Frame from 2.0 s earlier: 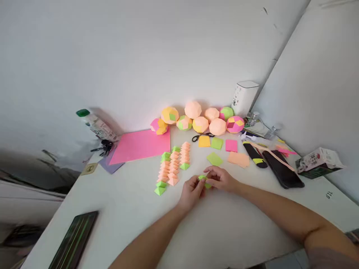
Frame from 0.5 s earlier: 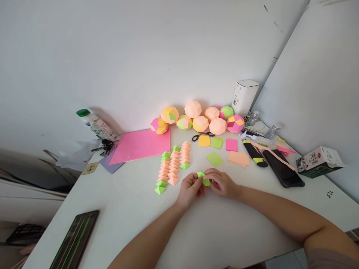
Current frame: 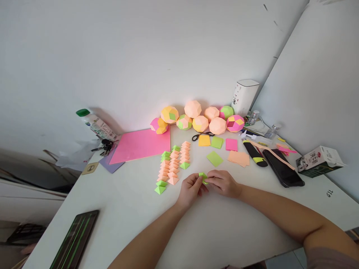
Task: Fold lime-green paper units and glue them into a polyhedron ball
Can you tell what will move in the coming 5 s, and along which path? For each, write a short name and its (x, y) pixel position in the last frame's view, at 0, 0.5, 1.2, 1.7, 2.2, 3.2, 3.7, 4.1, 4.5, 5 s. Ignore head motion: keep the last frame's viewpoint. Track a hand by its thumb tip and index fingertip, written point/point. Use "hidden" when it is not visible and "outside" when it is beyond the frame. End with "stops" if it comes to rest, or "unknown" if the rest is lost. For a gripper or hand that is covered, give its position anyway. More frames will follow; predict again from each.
left hand: (204, 175)/(206, 180) (204, 178)/(209, 179) (207, 180)/(210, 180) (209, 180)/(208, 185) (207, 179)/(203, 185) (203, 175)/(201, 182) (201, 174)/(204, 176) (203, 178)/(204, 172) (208, 183)/(207, 172) (206, 182)/(203, 169)
right hand: (210, 183)/(204, 184) (207, 178)/(209, 181) (206, 178)/(210, 178) (207, 179)/(209, 180) (208, 183)/(209, 183) (208, 179)/(209, 175) (207, 181)/(208, 181) (207, 179)/(207, 180) (206, 179)/(209, 176) (207, 183)/(206, 181)

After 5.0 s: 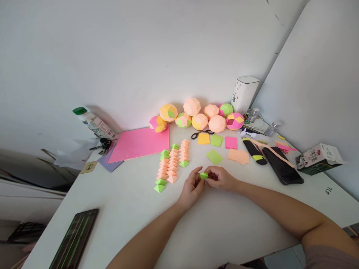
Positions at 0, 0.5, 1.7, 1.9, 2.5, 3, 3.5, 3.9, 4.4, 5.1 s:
left hand: (205, 180)/(203, 167) (205, 182)/(205, 171) (206, 178)/(202, 185) (204, 175)/(201, 183) (202, 174)/(203, 183) (208, 180)/(203, 186) (207, 181)/(203, 186) (207, 180)/(201, 186) (205, 180)/(201, 185) (207, 179)/(203, 184)

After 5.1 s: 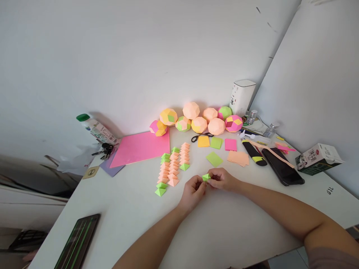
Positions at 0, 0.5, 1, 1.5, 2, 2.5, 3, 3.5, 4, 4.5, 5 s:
lime-green folded paper unit: (206, 177) (207, 177) (207, 177) (206, 177) (208, 178) (205, 176) (204, 178) (188, 169) (186, 169) stops
left hand: (207, 181)/(204, 186) (208, 182)/(204, 188) (206, 179)/(205, 181) (204, 178)/(204, 180) (206, 179)/(203, 181) (209, 184)/(209, 189) (225, 216)/(227, 207) (231, 232)/(232, 198) stops
right hand: (208, 182)/(211, 183) (208, 178)/(210, 180) (208, 181)/(213, 183) (208, 177)/(207, 181) (210, 177)/(204, 178) (207, 177)/(204, 176) (206, 177)/(205, 175) (188, 168)/(188, 166) (186, 167)/(187, 166) (185, 169)/(185, 170) (213, 166)/(210, 160)

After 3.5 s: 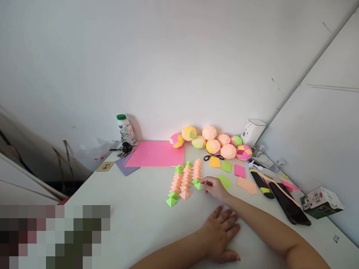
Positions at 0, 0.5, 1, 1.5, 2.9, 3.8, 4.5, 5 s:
lime-green paper square: (225, 182) (225, 182) (225, 182) (225, 179) (215, 189) (213, 197) (215, 193) (215, 193)
left hand: (243, 261)/(242, 225) (241, 259)/(241, 224) (241, 260)/(241, 225) (240, 259)/(242, 226) (215, 189)/(220, 190) (214, 190)/(211, 193) (212, 190)/(208, 200) (214, 192)/(210, 197)
right hand: (200, 184)/(200, 183) (199, 183)/(198, 183) (198, 185)/(198, 186) (222, 189)/(220, 182) (223, 194)/(216, 189) (220, 207)/(213, 197) (218, 195)/(217, 197) (218, 192)/(224, 200)

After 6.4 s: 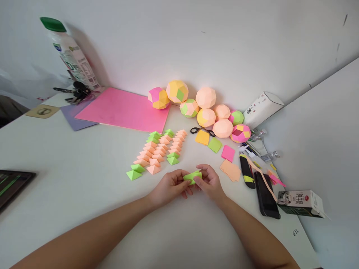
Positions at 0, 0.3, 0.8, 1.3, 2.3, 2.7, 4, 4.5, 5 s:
left hand: (193, 180)/(193, 180) (193, 180)/(192, 179) (192, 177)/(190, 181) (192, 179)/(191, 180) (192, 177)/(189, 181) (192, 176)/(187, 182) (195, 183)/(188, 190) (193, 184)/(189, 187) (196, 187)/(190, 188)
right hand: (195, 177)/(197, 169) (194, 177)/(197, 181) (193, 178)/(195, 182) (193, 177)/(195, 183) (194, 176)/(198, 183) (194, 176)/(198, 183) (194, 177)/(199, 184) (194, 184)/(193, 182) (196, 187)/(194, 186)

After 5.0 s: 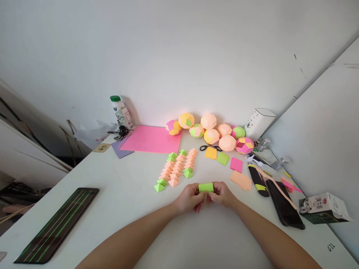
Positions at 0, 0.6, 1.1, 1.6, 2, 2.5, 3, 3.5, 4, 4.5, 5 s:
left hand: (208, 193)/(204, 196) (207, 188)/(202, 193) (208, 193)/(203, 195) (204, 192)/(200, 193) (200, 178)/(202, 185) (203, 183)/(203, 186) (204, 184)/(204, 186) (204, 182)/(203, 187) (206, 186)/(206, 185) (208, 189)/(205, 191) (208, 188)/(205, 192)
right hand: (209, 196)/(207, 195) (206, 193)/(204, 192) (207, 193)/(206, 193) (210, 186)/(212, 189) (206, 189)/(208, 194) (206, 188)/(206, 193) (207, 191)/(207, 176) (206, 194)/(203, 192) (208, 187)/(205, 188) stops

